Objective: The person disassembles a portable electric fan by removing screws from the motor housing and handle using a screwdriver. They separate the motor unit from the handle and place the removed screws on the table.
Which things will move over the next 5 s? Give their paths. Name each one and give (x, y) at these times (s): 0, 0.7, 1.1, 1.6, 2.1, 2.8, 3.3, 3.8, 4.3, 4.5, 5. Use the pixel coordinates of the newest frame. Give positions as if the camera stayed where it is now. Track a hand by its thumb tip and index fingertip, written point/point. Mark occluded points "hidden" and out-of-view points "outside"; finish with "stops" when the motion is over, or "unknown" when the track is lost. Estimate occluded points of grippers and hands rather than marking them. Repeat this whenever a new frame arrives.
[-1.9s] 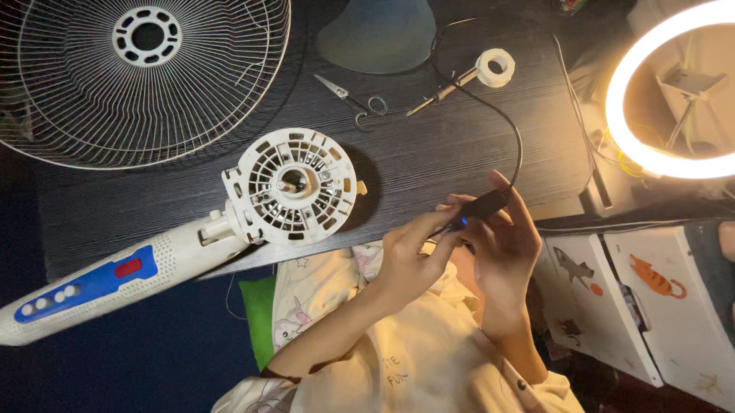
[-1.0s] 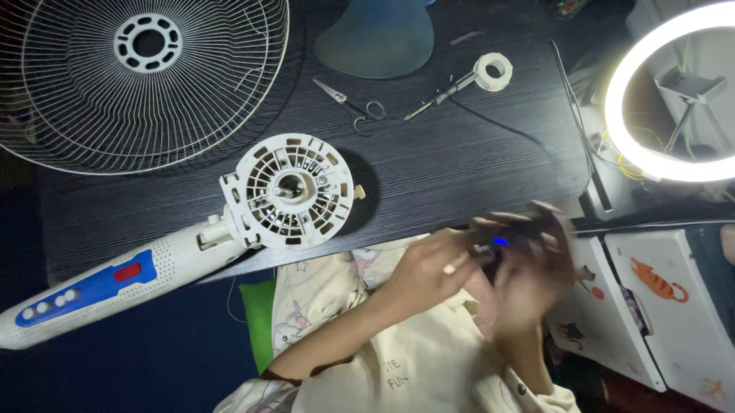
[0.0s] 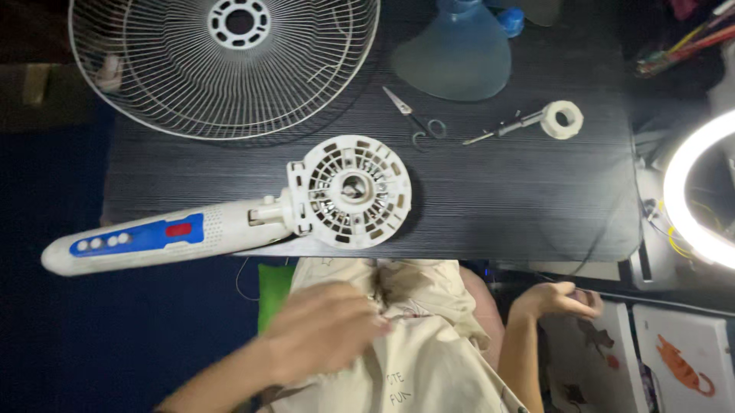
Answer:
white fan motor unit with handle: (264, 216) (246, 195) (245, 189) (252, 190) (244, 204) (246, 210) (252, 198) (237, 195) stops
black-handled screwdriver: (506, 128) (487, 114) (496, 116) (502, 129) (406, 161) (376, 161) (374, 152) (387, 161) (408, 165) (421, 172) (518, 154)
left hand: (365, 337)/(380, 329) (341, 256)/(342, 143) (341, 249)/(338, 144) (339, 245)/(342, 158) (343, 265)/(344, 179) (343, 256)/(341, 170) (346, 253)/(354, 166) (362, 228)/(350, 113) (403, 190)/(423, 140) (399, 189)/(411, 126) (305, 252)/(251, 151)
right hand: (572, 285)/(600, 288) (507, 98)/(520, 106) (515, 108)/(516, 106) (549, 133)/(538, 108) (442, 198)/(458, 168) (375, 206)/(367, 158) (421, 172)/(401, 147) (395, 185)/(409, 141) (429, 170)/(443, 145) (463, 170)/(474, 156) (536, 130)/(542, 124)

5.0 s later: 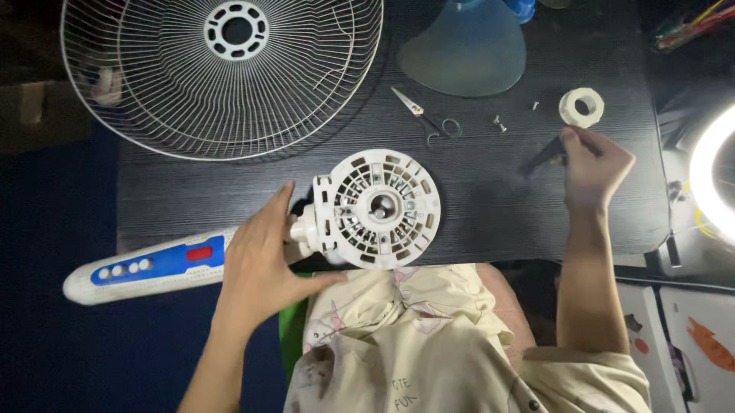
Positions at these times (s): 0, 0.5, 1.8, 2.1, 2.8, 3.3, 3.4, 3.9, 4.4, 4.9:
white fan motor unit with handle: (289, 237) (291, 233) (329, 153) (300, 129) (279, 133) (308, 205) (318, 204) (325, 175) (321, 169) (317, 179)
black-handled screwdriver: (548, 154) (517, 140) stops
small silver screw: hidden hidden hidden hidden (423, 207) hidden hidden hidden (507, 90) (500, 95)
left hand: (342, 275)/(283, 178) (344, 252)/(313, 178) (327, 122)/(328, 87) (330, 119)/(325, 83) (314, 170)/(284, 128) (346, 233)/(321, 148) (359, 233)/(340, 153) (368, 200)/(338, 132) (371, 196)/(331, 130) (362, 201)/(316, 136)
right hand: (567, 128)/(572, 121) (508, 163)/(512, 148) (355, 166)/(324, 157) (386, 191)/(358, 177) (430, 165)/(412, 167) (532, 102)/(528, 92) (532, 91)/(521, 84) (516, 88)/(517, 84) (516, 85)/(515, 76) (506, 99)/(503, 90)

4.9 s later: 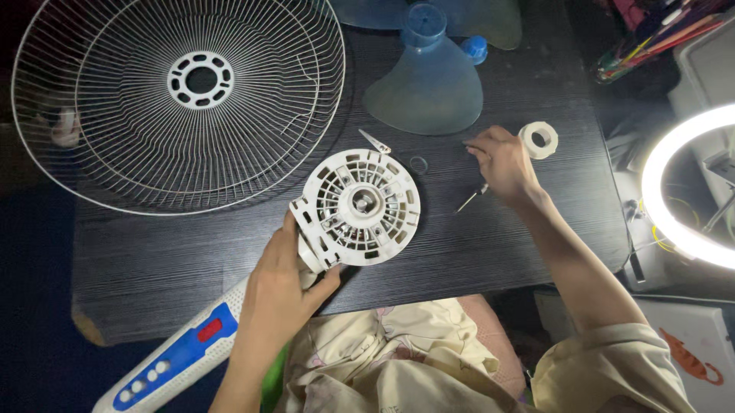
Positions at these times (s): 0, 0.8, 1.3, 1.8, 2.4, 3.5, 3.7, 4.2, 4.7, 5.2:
white fan motor unit with handle: (289, 270) (304, 277) (309, 283) (323, 299) (330, 285) (360, 285) (355, 288) (354, 285) (349, 290) (348, 276)
black-handled screwdriver: (483, 189) (483, 189) (498, 210) (474, 253) (428, 309) (498, 294) (515, 264) (512, 236) (509, 212) (578, 258)
small scissors: (392, 155) (392, 155) (392, 155) (392, 155) (392, 155) hidden hidden hidden (416, 160) (545, 219)
small silver screw: (466, 145) (483, 161) stops
left hand: (339, 268)/(288, 208) (323, 308)/(260, 230) (314, 329)/(279, 287) (329, 346)/(304, 284) (355, 336)/(310, 277) (370, 313)/(363, 280) (357, 292)/(371, 287) (355, 291)/(366, 290) (351, 299)/(365, 288) (355, 287)/(361, 289)
right hand: (472, 151)/(468, 143) (501, 210)/(512, 187) (493, 198)/(512, 193) (474, 239)/(504, 206) (439, 300)/(462, 272) (510, 278)/(539, 259) (514, 243)/(529, 223) (434, 195)/(436, 177) (453, 177)/(452, 162) (565, 240)/(572, 236)

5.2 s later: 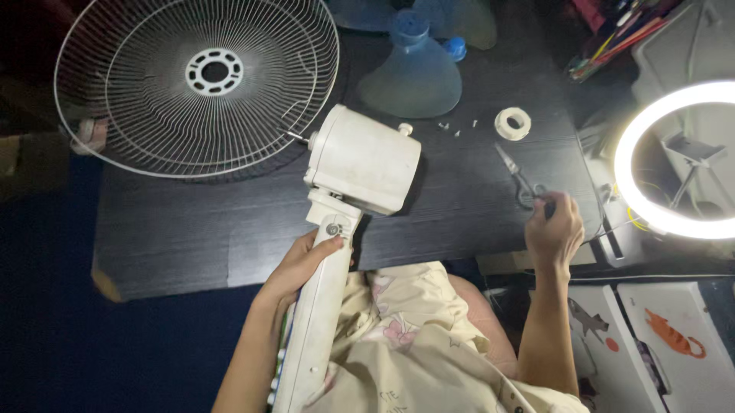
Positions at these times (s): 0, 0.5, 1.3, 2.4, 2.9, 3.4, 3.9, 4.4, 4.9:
white fan motor unit with handle: (334, 231) (342, 217) (337, 213) (334, 215) (333, 218) (336, 218) (337, 216) (337, 214) (332, 218)
black-handled screwdriver: (549, 210) (527, 202) (406, 203) (345, 191) (318, 218) (318, 209) (319, 199) (327, 182) (364, 222)
small scissors: (520, 181) (507, 162) stops
left hand: (340, 239)/(347, 246) (352, 230)/(353, 227) (331, 210)/(351, 217) (335, 225)/(348, 221) (327, 223)/(339, 217) (332, 227)/(338, 212) (331, 224)/(339, 219) (335, 223)/(344, 224) (347, 232)/(344, 222)
right hand: (539, 198)/(545, 195) (514, 199)/(524, 187) (416, 206)/(418, 187) (350, 195)/(346, 180) (290, 228)/(298, 236) (299, 188)/(305, 197) (284, 186)/(301, 205) (300, 174)/(312, 183) (344, 209)/(352, 224)

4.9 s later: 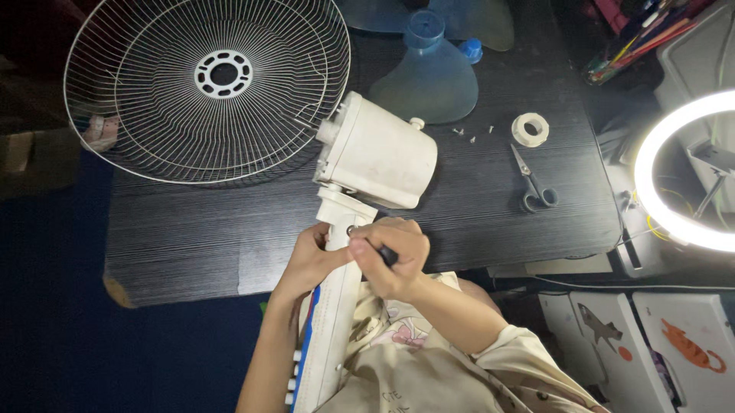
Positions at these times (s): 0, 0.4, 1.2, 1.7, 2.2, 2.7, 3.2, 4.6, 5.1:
white fan motor unit with handle: (342, 232) (343, 233) (350, 242) (361, 243) (360, 241) (360, 243) (354, 241) (354, 243) (358, 246)
black-handled screwdriver: (379, 249) (385, 244) (404, 258) (419, 250) (414, 251) (420, 249) (408, 251) (413, 248) (414, 248)
left hand: (358, 248)/(354, 236) (358, 247)/(352, 229) (372, 257)/(355, 234) (383, 254)/(360, 232) stops
right hand: (358, 236)/(366, 250) (382, 236)/(395, 262) (402, 259)/(406, 242) (423, 257)/(434, 262) (450, 264)/(426, 237) (422, 257)/(417, 265) (423, 277)/(403, 240) (414, 262)/(415, 241) (413, 263)/(413, 242)

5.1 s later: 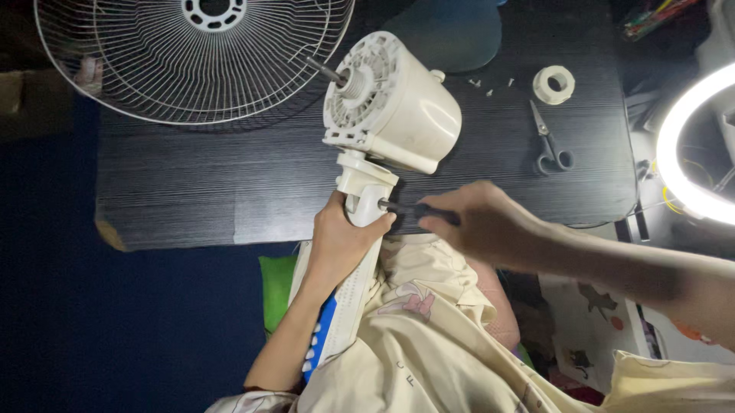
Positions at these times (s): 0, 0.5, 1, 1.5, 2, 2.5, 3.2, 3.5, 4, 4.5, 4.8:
black-handled screwdriver: (425, 211) (425, 222) (430, 214) (431, 223) (424, 231) (427, 224) (432, 228) (432, 229) (435, 229) stops
left hand: (390, 217)/(366, 189) (389, 216)/(366, 190) (388, 217)/(366, 191) (387, 215)/(363, 189) (384, 216)/(362, 188) (383, 215)/(360, 189) (372, 212)/(364, 197) stops
right hand: (424, 227)/(424, 205) (422, 242)/(400, 199) (428, 212)/(471, 180) (445, 259)/(464, 208) (435, 263)/(463, 236) (441, 258)/(457, 227) (450, 255)/(479, 234) (449, 258)/(477, 235) (453, 253)/(479, 238) (449, 253)/(477, 232) (458, 256)/(485, 228)

